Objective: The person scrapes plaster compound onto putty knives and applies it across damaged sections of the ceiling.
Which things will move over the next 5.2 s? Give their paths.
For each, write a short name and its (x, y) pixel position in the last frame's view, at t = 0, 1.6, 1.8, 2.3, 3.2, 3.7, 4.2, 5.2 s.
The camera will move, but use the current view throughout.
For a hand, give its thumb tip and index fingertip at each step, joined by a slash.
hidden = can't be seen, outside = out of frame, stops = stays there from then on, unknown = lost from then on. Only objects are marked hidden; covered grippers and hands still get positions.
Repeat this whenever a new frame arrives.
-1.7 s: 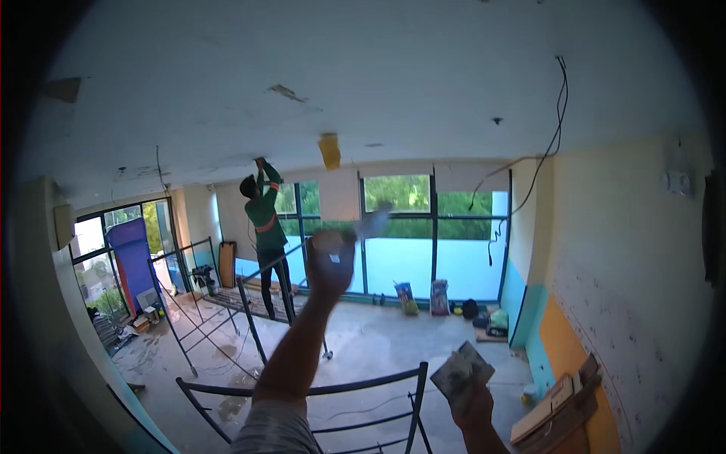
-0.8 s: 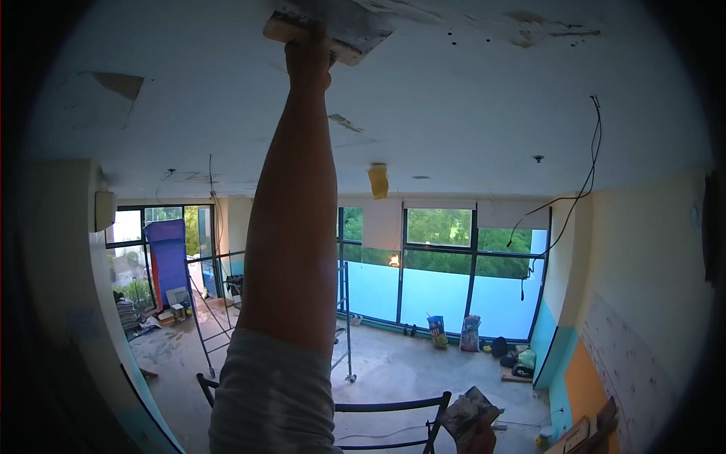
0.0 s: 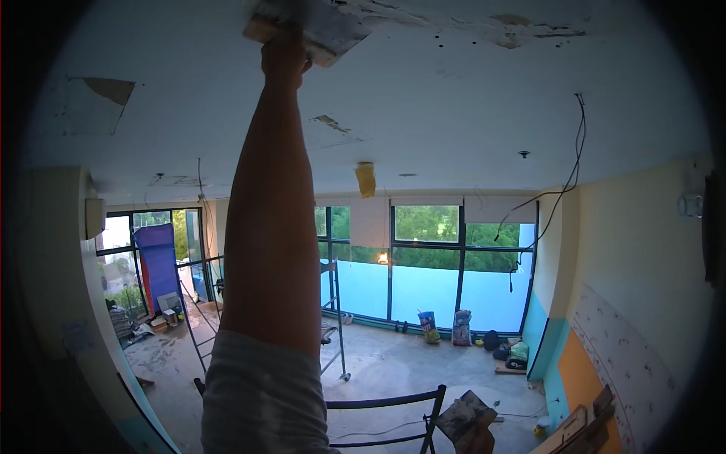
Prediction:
wide putty knife with wooden handle: (309, 27) (427, 435) (429, 418) (440, 372) (354, 34) (343, 41) (262, 8) (410, 429)
plaster-covered putty knife with wooden handle: (466, 419) (475, 440) (484, 431) (480, 410) (499, 420) (487, 418) (480, 427) (466, 426)
left hand: (298, 29)/(287, 39) (445, 417)/(435, 422) (435, 404)/(422, 399) (426, 373)/(418, 355) (352, 30)/(333, 34) (332, 51)/(305, 50) (252, 14)/(221, 15) (421, 411)/(408, 411)
right hand: (474, 424)/(469, 422) (493, 437)/(481, 431) (497, 433)/(495, 426) (488, 415)/(493, 401) (510, 426)/(504, 421) (501, 423)/(495, 418) (489, 435)/(485, 431) (485, 423)/(474, 415)

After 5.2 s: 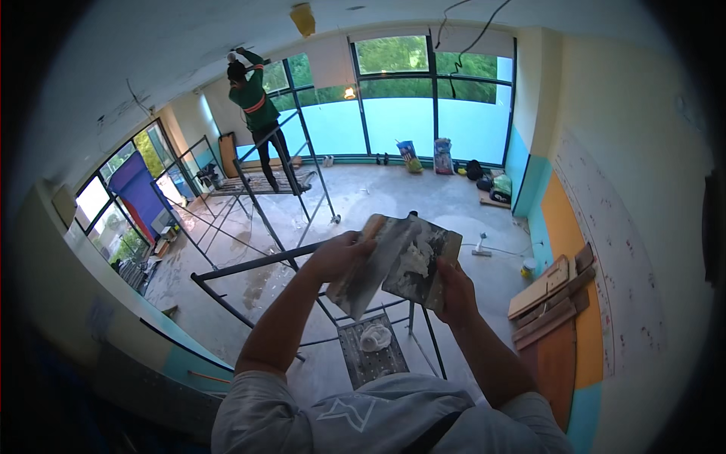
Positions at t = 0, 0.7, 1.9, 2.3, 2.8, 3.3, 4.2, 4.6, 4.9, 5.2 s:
wide putty knife with wooden handle: (365, 267) (357, 223) hidden hidden hidden (89, 91) (343, 275) (367, 285) (348, 276) (338, 279)
plaster-covered putty knife with wooden handle: (422, 261) (429, 213) (387, 233) (401, 246) (390, 258) (406, 272) (417, 283) (410, 281) (415, 270) (365, 308)
left hand: (371, 244)/(362, 245) (359, 238)/(343, 219) unknown
right hand: (442, 260)/(431, 249) (428, 238)/(440, 218) (397, 246)/(402, 236) (408, 258)/(414, 249) (398, 272)/(404, 261) (424, 268)/(420, 263) (432, 283)/(419, 277) (424, 280)/(416, 275) (433, 272)/(420, 266) (384, 298)/(370, 301)

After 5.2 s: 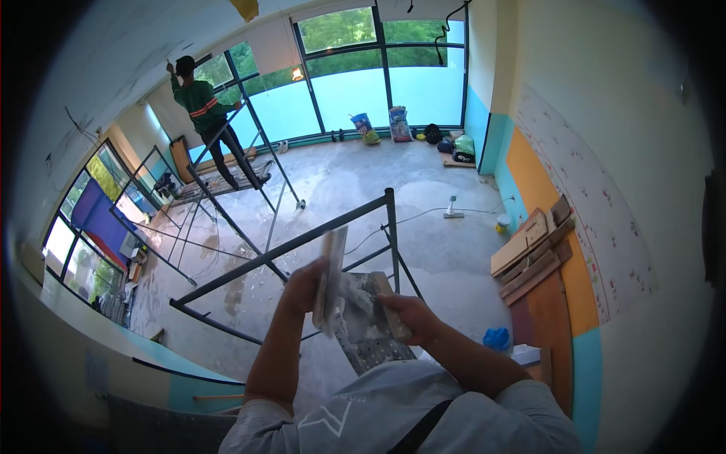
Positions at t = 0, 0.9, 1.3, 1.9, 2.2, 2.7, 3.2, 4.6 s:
wide putty knife with wooden handle: (331, 279) (346, 270) (317, 263) (129, 168) hidden hidden (96, 160) (499, 356)
plaster-covered putty knife with wooden handle: (369, 306) (419, 237) (407, 219) (354, 278) (363, 265) (383, 248) (445, 287) (426, 448)
left hand: (319, 258)/(334, 259) (333, 294)/(330, 281) (323, 290)/(330, 278) (140, 198)/(111, 197) unknown
right hand: (387, 292)/(372, 298) (438, 240)/(432, 231) (410, 230)/(424, 211) (359, 290)/(363, 267) (369, 265)/(371, 250) (393, 251)/(397, 239) (457, 284)/(458, 280) outside

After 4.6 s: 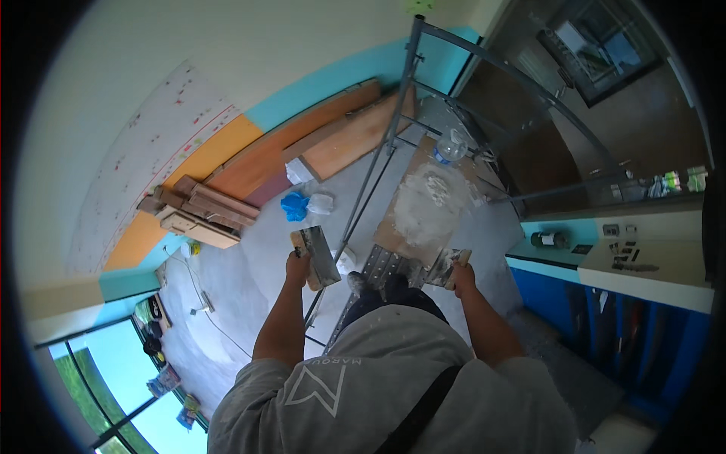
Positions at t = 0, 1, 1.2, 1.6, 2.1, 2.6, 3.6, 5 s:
wide putty knife with wooden handle: (315, 257) (417, 222) (423, 224) (424, 208) (441, 184) (484, 157) (394, 152) outside
plaster-covered putty knife with wooden handle: (448, 268) (452, 294) (463, 294) (465, 291) (460, 253) (514, 171) (498, 149) outside
left hand: (310, 254)/(304, 253) (413, 224)/(410, 223) (418, 227)/(417, 228) (421, 211)/(421, 211) (432, 187)/(431, 180) (480, 162)/(484, 144) (365, 157)/(368, 149) outside
right hand: (454, 260)/(456, 261) (454, 298)/(453, 294) (471, 298)/(466, 294) (475, 294)/(470, 291) (467, 258)/(464, 255) (528, 176)/(518, 165) (515, 130)/(491, 133) outside/(307, 448)

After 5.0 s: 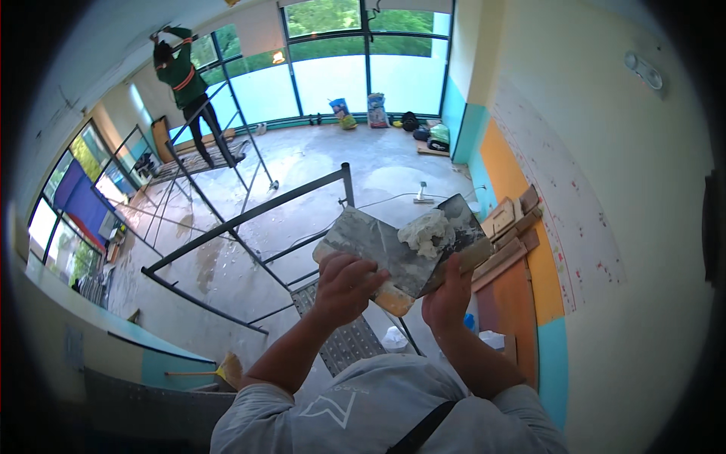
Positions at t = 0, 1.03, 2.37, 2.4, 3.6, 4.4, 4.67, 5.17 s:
wide putty knife with wooden handle: (374, 257) (290, 262) hidden hidden hidden hidden hidden hidden
plaster-covered putty knife with wooden handle: (451, 242) (372, 246) (345, 224) (345, 222) (301, 252) (330, 242) (332, 245) (335, 252)
left hand: (373, 285)/(384, 274) (285, 279)/(287, 264) unknown
right hand: (458, 256)/(457, 241) (379, 267)/(379, 242) (367, 215)/(341, 215) (365, 215)/(340, 215) (317, 240)/(298, 243) (343, 239)/(331, 239) unknown

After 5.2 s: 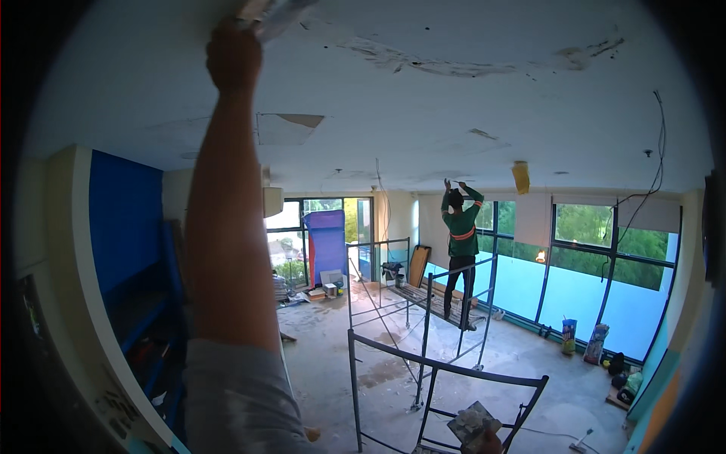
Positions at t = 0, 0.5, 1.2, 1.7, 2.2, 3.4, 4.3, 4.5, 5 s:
wide putty knife with wooden handle: (276, 11) (370, 273) (428, 394) (459, 374) (343, 180) (242, 7) (186, 39) (241, 151) (373, 403)
plaster-covered putty knife with wooden handle: (473, 426) (470, 420) (495, 407) (496, 398) (454, 415) (468, 405) (463, 414) (449, 408) (410, 403)
left hand: (255, 26)/(233, 27) (353, 261)/(351, 250) (427, 387)/(417, 375) (446, 376)/(442, 359) (345, 194)/(318, 178) (241, 13)/(206, 24) (184, 42)/(155, 63) (226, 154)/(219, 150) (379, 387)/(379, 395)
right hand: (479, 433)/(479, 423) (484, 424)/(473, 417) (506, 414)/(501, 406) (494, 408)/(506, 397) (467, 416)/(464, 410) (482, 411)/(473, 404) (474, 417)/(467, 410) (467, 411)/(457, 406) (421, 399)/(409, 399)

